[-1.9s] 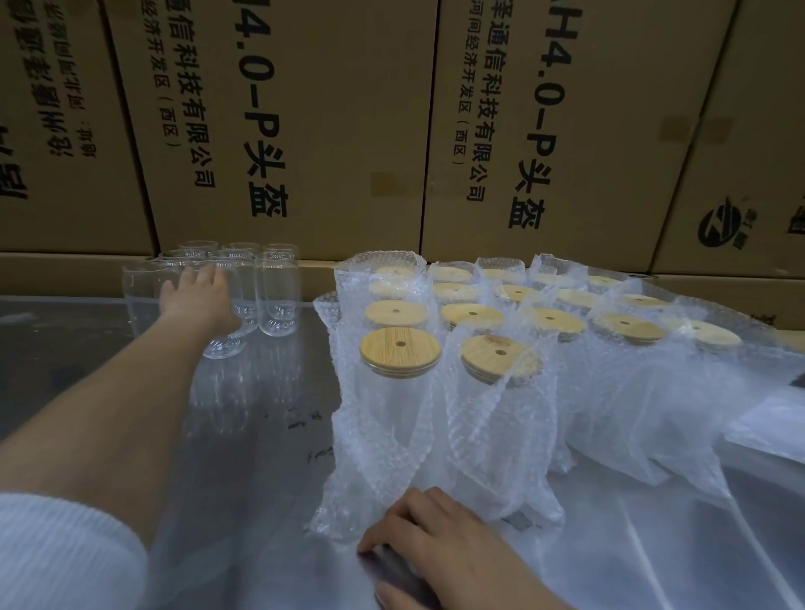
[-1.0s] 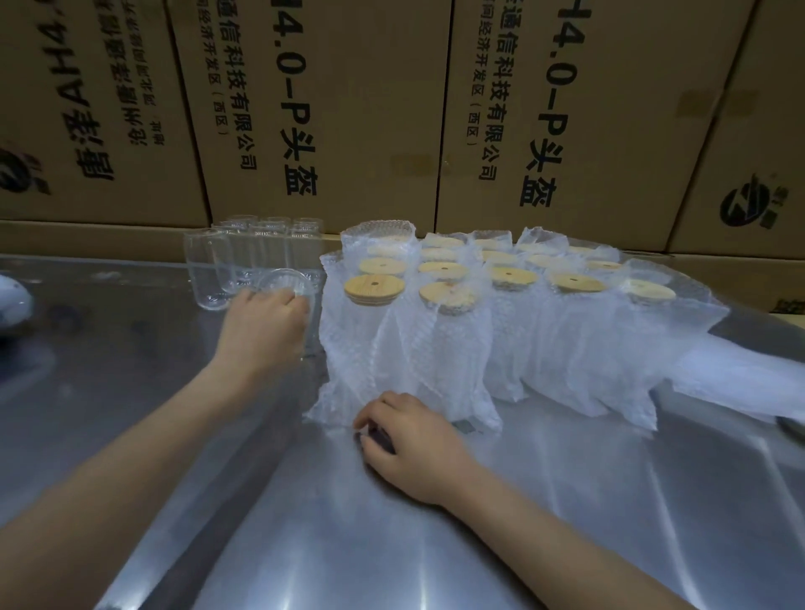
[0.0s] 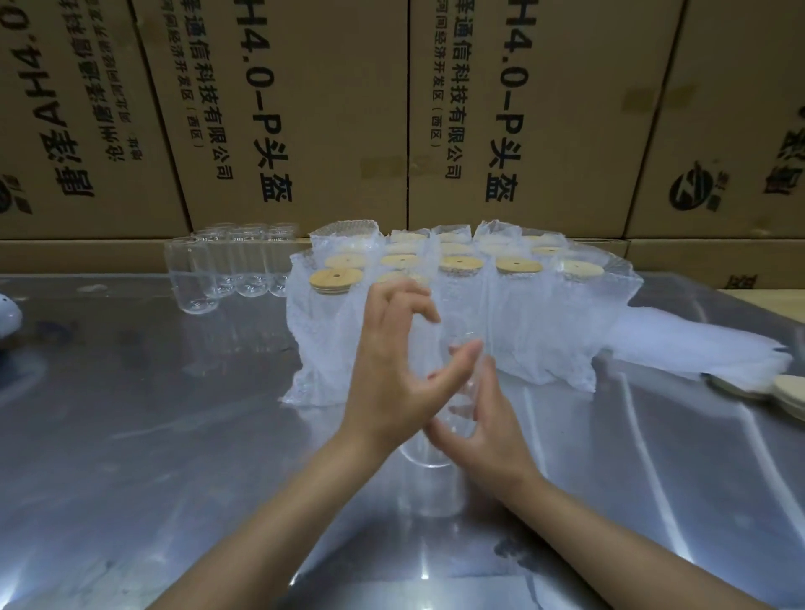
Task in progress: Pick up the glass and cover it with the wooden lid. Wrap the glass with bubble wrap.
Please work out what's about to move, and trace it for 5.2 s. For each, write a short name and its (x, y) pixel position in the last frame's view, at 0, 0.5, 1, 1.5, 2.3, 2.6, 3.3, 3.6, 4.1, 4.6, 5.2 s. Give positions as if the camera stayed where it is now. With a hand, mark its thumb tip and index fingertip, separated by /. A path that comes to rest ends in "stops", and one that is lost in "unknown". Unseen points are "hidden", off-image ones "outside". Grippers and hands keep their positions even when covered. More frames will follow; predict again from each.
clear drinking glass: (434, 396) (471, 381) (477, 386) (480, 387) (482, 386) (481, 390) stops
round wooden lid: hidden outside outside (630, 433) (522, 298) (502, 324) (511, 317) (516, 314) (513, 314) (510, 319) (507, 321)
left hand: (476, 343)/(442, 321) (491, 388)/(467, 357) (486, 394)/(469, 358) (496, 395)/(473, 357) (504, 412)/(473, 359) (504, 413)/(475, 359) (507, 418)/(478, 363) (510, 419)/(480, 364) (508, 418)/(480, 363) stops
right hand: (410, 419)/(442, 347) (449, 410)/(476, 355) (724, 451)/(792, 452) (587, 438)/(571, 401) (471, 297)/(470, 281) (464, 322)/(459, 309) (629, 364)/(623, 356) (644, 357)/(669, 329) (662, 364)/(673, 370) (649, 372)/(677, 365) (683, 348)/(708, 381)

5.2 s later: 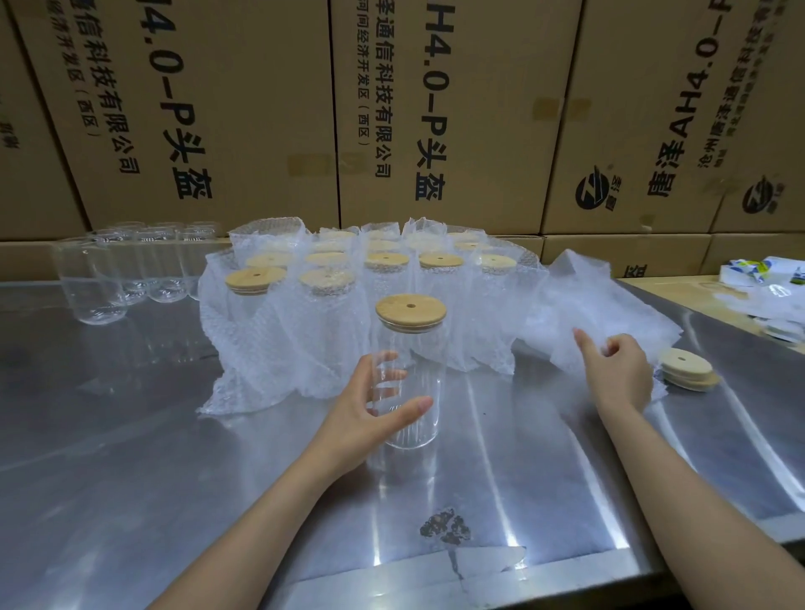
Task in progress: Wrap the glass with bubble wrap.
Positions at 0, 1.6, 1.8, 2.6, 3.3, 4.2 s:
clear drinking glass: (410, 382) (414, 378) (446, 368) (500, 315) (440, 365) (412, 365)
round wooden lid: (410, 309) (420, 308) (476, 308) (541, 322) (499, 334) (480, 347)
bubble wrap bag: (594, 312) hidden (183, 430) (307, 449) (307, 456) (356, 401)
right hand: (583, 330)/(603, 357) (391, 369)/(428, 300) (430, 340)/(490, 304) (549, 302)/(522, 317) (478, 327)/(468, 331) (451, 363)/(431, 356)

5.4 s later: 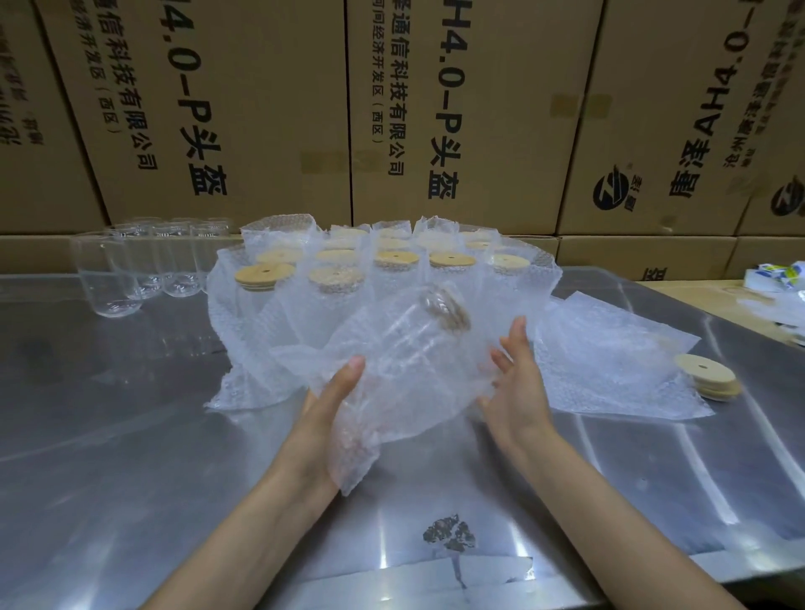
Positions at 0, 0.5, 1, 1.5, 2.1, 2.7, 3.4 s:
clear drinking glass: (400, 351) (405, 348) (446, 368) (421, 392) (413, 383) (475, 325) (423, 335)
round wooden lid: (445, 309) (456, 313) (490, 312) (426, 320) (414, 309) (499, 285) (423, 280)
bubble wrap bag: (392, 375) (393, 366) (436, 379) (421, 396) (409, 383) (471, 323) (423, 338)
left hand: (370, 363)/(372, 358) (399, 382)/(373, 365) (441, 430)/(428, 386) (450, 422)/(416, 358) (346, 350)/(336, 300) (283, 360)/(233, 337) (266, 356)/(237, 339)
right hand: (516, 321)/(481, 332) (388, 376)/(352, 383) (472, 314)/(446, 301) (427, 376)/(406, 339) (375, 416)/(389, 354) (425, 323)/(486, 323) (387, 346)/(458, 309)

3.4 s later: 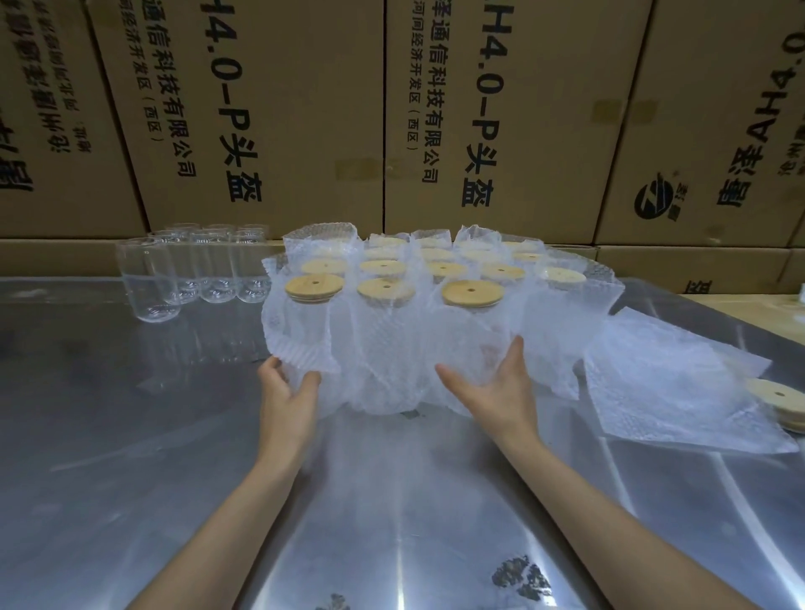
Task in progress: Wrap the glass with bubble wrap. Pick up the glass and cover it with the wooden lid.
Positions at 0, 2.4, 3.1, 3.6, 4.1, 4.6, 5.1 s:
clear drinking glass: (469, 351) (452, 344) stops
clear drinking glass: (148, 282) hidden hidden (156, 293) (193, 393) (404, 402) (497, 430)

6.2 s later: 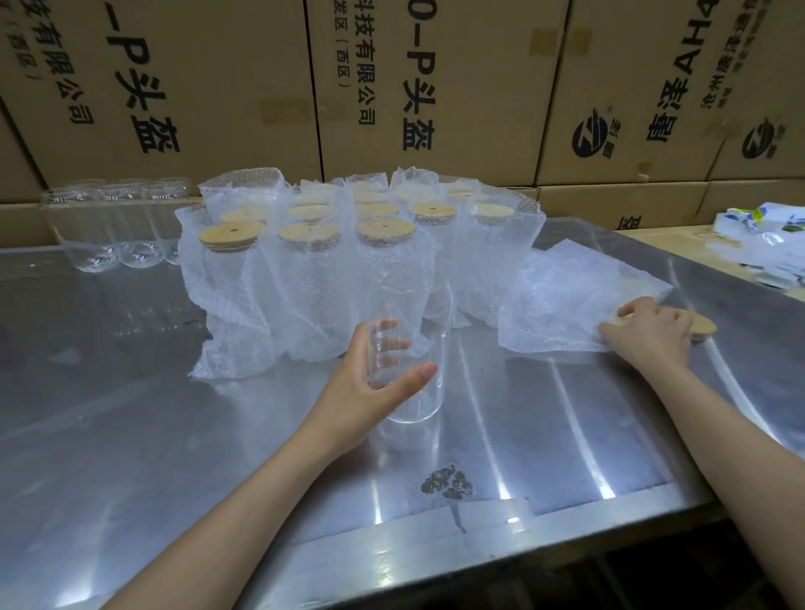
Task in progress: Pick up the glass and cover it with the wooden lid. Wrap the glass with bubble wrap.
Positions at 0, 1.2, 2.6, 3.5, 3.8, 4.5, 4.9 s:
clear drinking glass: (411, 353) (414, 353) (411, 356) (509, 307) (514, 293) (530, 283) (515, 292)
pale round wooden lid: (642, 322) (609, 307) (387, 278) (533, 275) (548, 279) (568, 274) (557, 286)
bubble wrap bag: (579, 299) (576, 289) (511, 383) (511, 383) (506, 388) (460, 356) (198, 434)
left hand: (432, 369)/(402, 320) (437, 370)/(408, 322) (436, 364)/(405, 310) (430, 394)/(441, 317) (429, 393)/(452, 389) (410, 370)/(371, 408) (290, 358)/(252, 341)
right hand: (610, 330)/(626, 316) (638, 240)/(596, 295) (361, 302)/(359, 247) (546, 247)/(521, 254) (561, 252)/(534, 263) (577, 257)/(552, 270) (570, 260)/(547, 273)

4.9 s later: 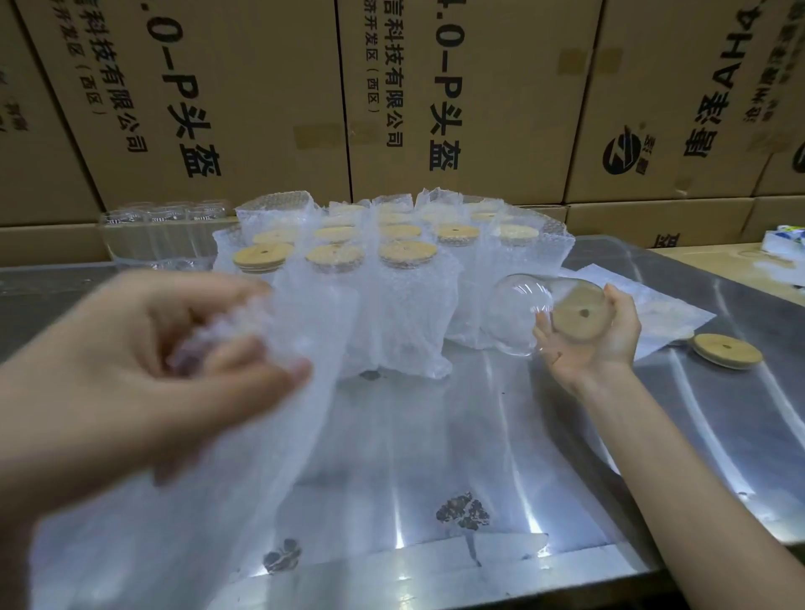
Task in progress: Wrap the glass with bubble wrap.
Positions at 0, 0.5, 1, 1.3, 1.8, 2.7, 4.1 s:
clear drinking glass: (538, 314) (517, 329) (502, 355) (494, 350) (457, 356) (431, 354) (430, 288)
pale round wooden lid: (581, 311) (563, 315) (547, 313) (542, 302) (505, 336) (505, 351) (476, 230)
bubble wrap bag: (214, 459) (396, 472) (409, 469) (408, 459) (359, 414) (389, 405) (425, 313)
left hand: (306, 383)/(273, 364) (477, 387)/(445, 382) (443, 368)/(441, 374) (426, 337)/(417, 344) (457, 354)/(453, 323) (324, 382)/(262, 371) (418, 327)/(375, 309)
right hand: (597, 283)/(572, 296) (570, 286)/(554, 296) (543, 285)/(527, 294) (533, 277)/(522, 285) (489, 295)/(477, 313) (483, 317)/(470, 327) (455, 383)/(380, 387)

